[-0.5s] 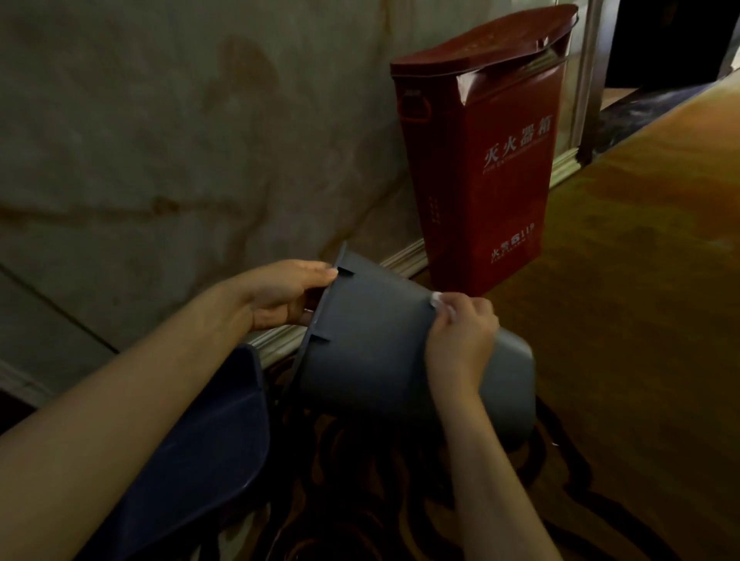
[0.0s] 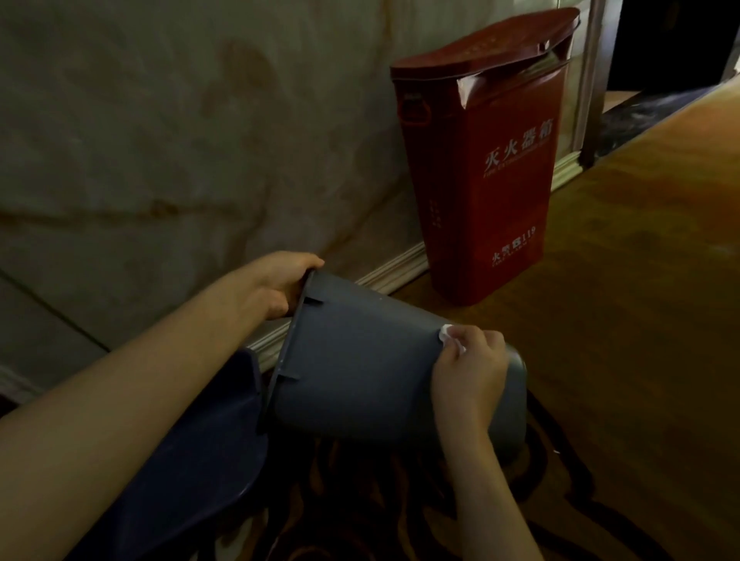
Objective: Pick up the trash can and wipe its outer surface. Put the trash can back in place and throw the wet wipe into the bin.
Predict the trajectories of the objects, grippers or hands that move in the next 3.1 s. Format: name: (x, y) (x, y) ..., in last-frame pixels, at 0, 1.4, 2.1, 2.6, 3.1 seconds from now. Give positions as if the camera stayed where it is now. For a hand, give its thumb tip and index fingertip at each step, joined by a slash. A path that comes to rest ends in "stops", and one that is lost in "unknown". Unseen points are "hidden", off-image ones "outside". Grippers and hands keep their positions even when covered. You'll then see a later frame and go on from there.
gray plastic trash can: (390, 370) (369, 354) (376, 342) (349, 318) (324, 328)
white wet wipe: (449, 335) (386, 320) (446, 418) (416, 387) (339, 268)
left hand: (327, 265)/(334, 275) (330, 295)/(338, 316) (321, 300)/(316, 300) (305, 317)/(311, 312) (295, 349)/(302, 347)
right hand: (453, 332)/(450, 322) (390, 326)/(388, 315) (451, 408)/(449, 409) (420, 379)/(416, 373) (348, 274)/(337, 268)

